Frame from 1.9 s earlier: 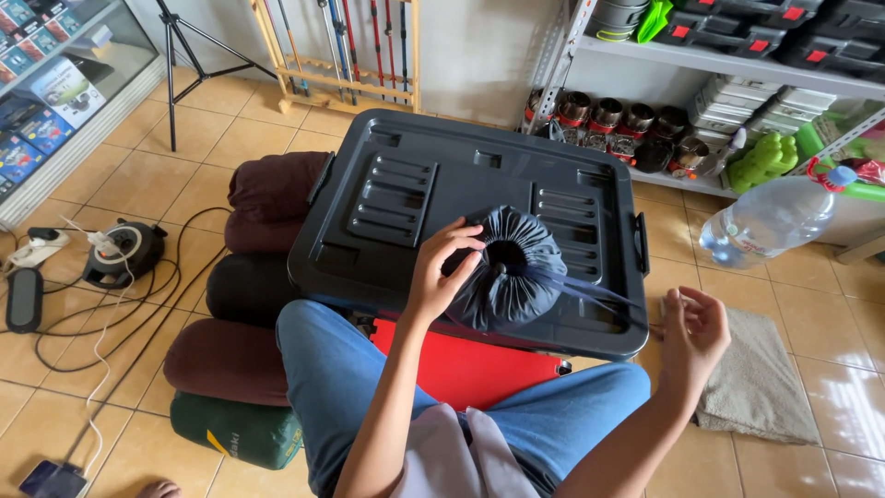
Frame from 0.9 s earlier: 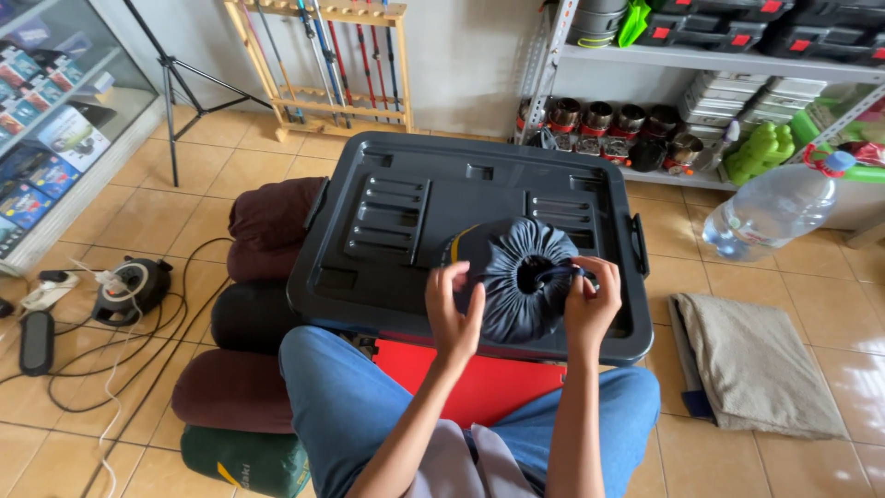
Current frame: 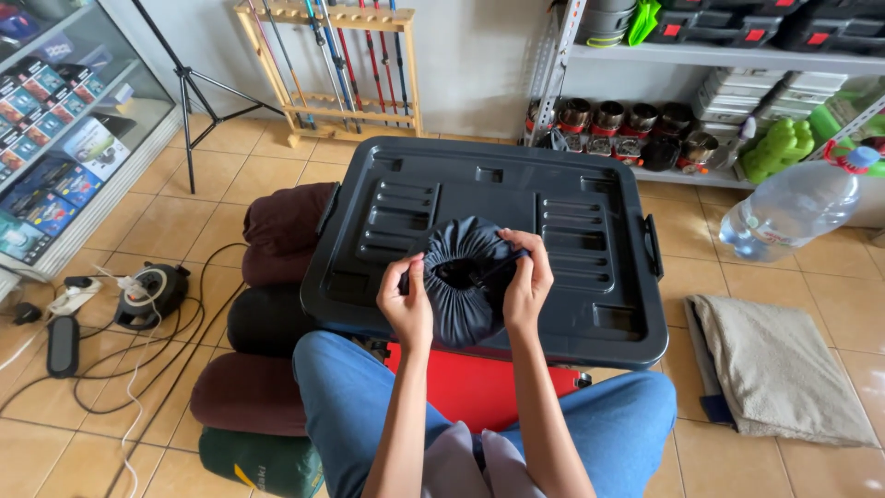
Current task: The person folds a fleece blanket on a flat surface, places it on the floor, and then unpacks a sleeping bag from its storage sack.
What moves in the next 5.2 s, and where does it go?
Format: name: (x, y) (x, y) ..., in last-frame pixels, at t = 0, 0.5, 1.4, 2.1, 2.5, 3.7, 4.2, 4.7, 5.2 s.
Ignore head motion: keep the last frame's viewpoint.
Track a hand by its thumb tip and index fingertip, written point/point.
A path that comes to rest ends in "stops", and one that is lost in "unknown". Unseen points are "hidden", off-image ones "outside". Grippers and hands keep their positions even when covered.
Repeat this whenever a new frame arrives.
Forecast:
navy drawstring stuff sack: (465, 281) (457, 267) (463, 272) (453, 276) (450, 277) (449, 257) (450, 258) (450, 257) (448, 268)
left hand: (420, 259)/(423, 257) (419, 253)/(417, 250) (428, 255)/(441, 248) (415, 257)/(428, 251) (413, 256)/(426, 251) (490, 275)/(482, 272) (476, 280)/(474, 282) (484, 276)/(479, 279) (484, 286)/(465, 286)
right hand: (525, 249)/(505, 240) (523, 274)/(514, 263) (485, 292)/(477, 269) (477, 290)/(467, 267) (489, 298)/(483, 274) (496, 288)/(501, 270) (504, 288)/(505, 263) (501, 289)/(501, 265) (512, 289)/(512, 268)

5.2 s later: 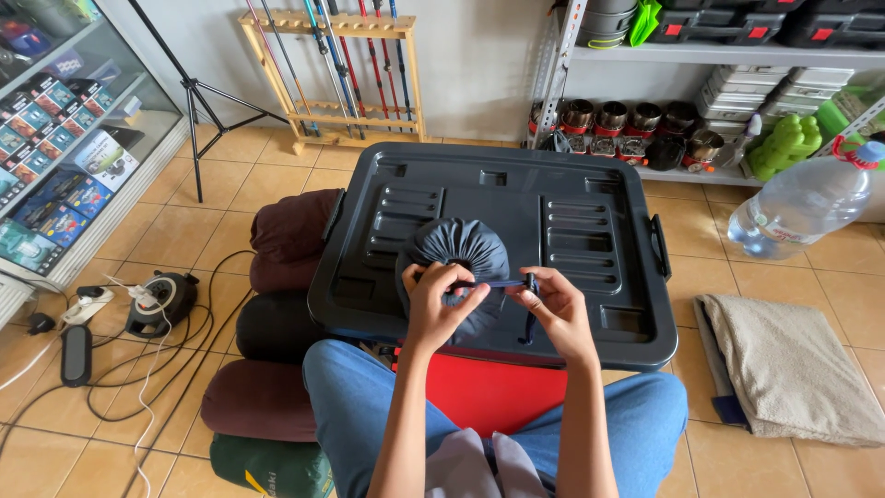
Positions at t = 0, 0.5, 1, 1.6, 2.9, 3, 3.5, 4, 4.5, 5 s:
navy drawstring stuff sack: (455, 271) (448, 278) (452, 279) (452, 282) (444, 283) (441, 284) (441, 289) (435, 291) (454, 292) (480, 280)
left hand: (491, 288)/(473, 289) (454, 265)/(448, 277) (466, 274)/(462, 277) (443, 262)/(449, 271) (467, 270)/(467, 274) (463, 271)/(462, 274) (454, 269)/(454, 273) (454, 276)/(450, 273) (430, 266)/(453, 261) (436, 292)/(463, 268)
right hand: (519, 291)/(519, 270) (539, 287)/(540, 267) (545, 292)/(545, 271) (553, 288)/(549, 269) (519, 291)/(516, 272) (517, 291)/(515, 273) (534, 292)/(533, 271) (615, 274)/(604, 262) (569, 277)/(560, 268) (523, 280)/(522, 248)

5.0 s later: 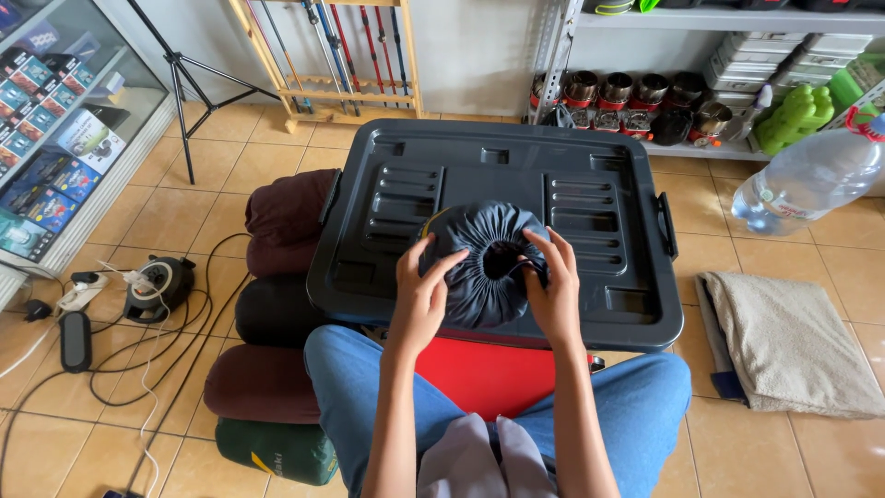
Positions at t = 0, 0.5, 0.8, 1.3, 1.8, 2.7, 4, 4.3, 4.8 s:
navy drawstring stuff sack: (483, 264) (487, 266) (486, 254) (492, 254) (499, 253) (499, 243) (479, 262) (478, 269) (490, 276)
dark brown sleeping bag: hidden hidden hidden (493, 225) (498, 214) (503, 176) (495, 222) (490, 231) (500, 225)
left hand: (438, 277)/(466, 252) (453, 276)/(467, 277) (449, 264)/(458, 267) (464, 249)/(455, 248) (473, 248)/(467, 251) (474, 209)/(465, 217) (463, 262)/(456, 262) (439, 249)/(432, 249) (463, 251)/(455, 254)
right hand: (527, 264)/(526, 231) (525, 292)/(510, 277) (504, 271)/(508, 265) (565, 251)/(557, 262) (563, 224)/(564, 202) (553, 198)/(549, 195) (501, 290)/(501, 295) (536, 283)/(538, 293) (524, 273)/(537, 258)

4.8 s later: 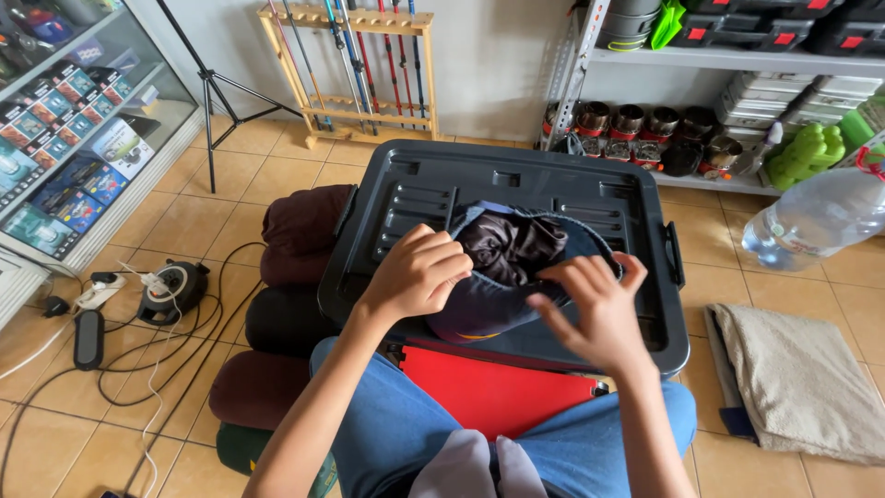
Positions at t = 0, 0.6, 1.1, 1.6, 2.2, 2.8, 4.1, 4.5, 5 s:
navy drawstring stuff sack: (498, 296) (494, 304) (515, 313) (546, 324) (540, 308) (501, 315) (448, 288) (455, 288) (428, 290)
dark brown sleeping bag: (509, 248) (533, 286) (566, 286) hidden hidden hidden (548, 308) stops
left hand: (472, 270)/(465, 273) (457, 244)/(452, 254) (526, 266)/(509, 274) (481, 252)/(477, 238) (436, 291)/(440, 307) (390, 289)/(389, 291) (434, 253)/(405, 264) (427, 275)/(424, 271) (378, 256)/(374, 257)
right hand: (530, 295)/(544, 281) (559, 352)/(554, 358) (561, 309)/(559, 305) (610, 355)/(606, 332) (609, 318)/(607, 303) (586, 324)/(591, 314) (586, 320)/(592, 305) (582, 303)/(596, 305) (600, 309)/(616, 307)

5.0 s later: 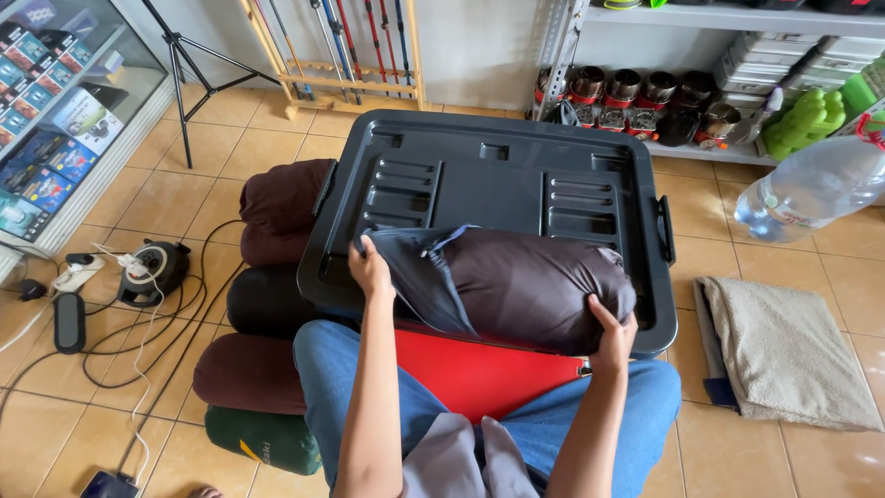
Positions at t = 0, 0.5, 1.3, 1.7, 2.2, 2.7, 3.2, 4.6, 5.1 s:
navy drawstring stuff sack: (413, 274) (339, 253) (345, 248) stops
dark brown sleeping bag: (532, 290) (562, 279) (478, 255) (421, 283) (441, 292) (550, 232) (574, 216) (645, 114) (598, 151)
left hand: (361, 237)/(357, 238) (370, 210)/(350, 211) (453, 261)/(417, 250) (435, 257)/(428, 252) (435, 268)/(436, 258) (501, 238)/(503, 240) (515, 287)/(486, 251) (579, 219)/(566, 189) (460, 286)/(467, 284)
right hand: (590, 292)/(607, 290) (635, 289)/(652, 294) (489, 323)/(502, 306) (445, 378)/(446, 346) (528, 317)/(515, 272) (573, 293)/(553, 262) (531, 321)/(563, 274) (609, 229)/(635, 180) (543, 300)/(545, 278)

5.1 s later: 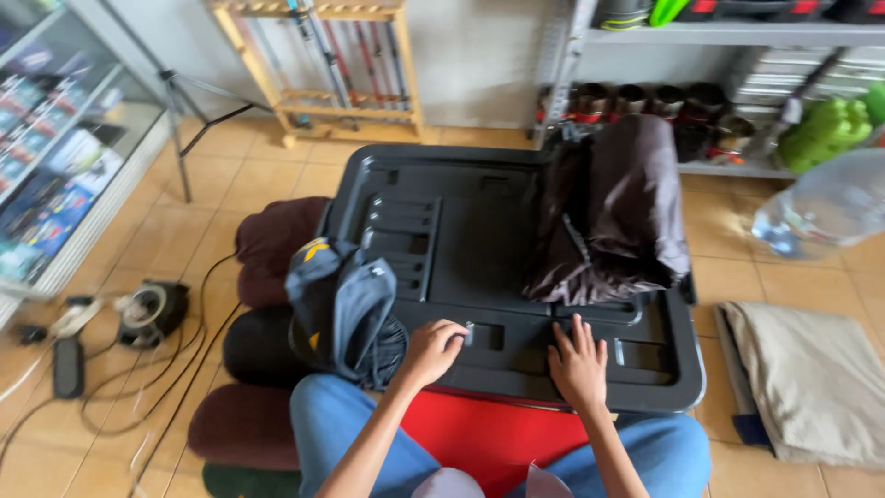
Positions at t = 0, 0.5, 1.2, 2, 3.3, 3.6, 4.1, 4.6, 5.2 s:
navy drawstring stuff sack: (343, 308) (354, 310) (402, 328) (477, 343) (486, 326) (474, 310) (450, 268) (461, 291) (482, 312)
left hand: (461, 337)/(469, 335) (392, 380)/(402, 362) (443, 373)/(448, 369) (438, 277)/(427, 289) (401, 266)/(400, 251) (389, 220)/(400, 213) (377, 262)/(362, 250) (407, 289)/(400, 279) (369, 224)/(377, 215)
right hand: (551, 348)/(553, 324) (501, 373)/(492, 364) (489, 375)/(487, 373) (536, 398)/(542, 386) (607, 276)/(599, 265) (567, 258)/(546, 231) (520, 323)/(524, 292) (554, 316)/(565, 314) (612, 233)/(606, 215)

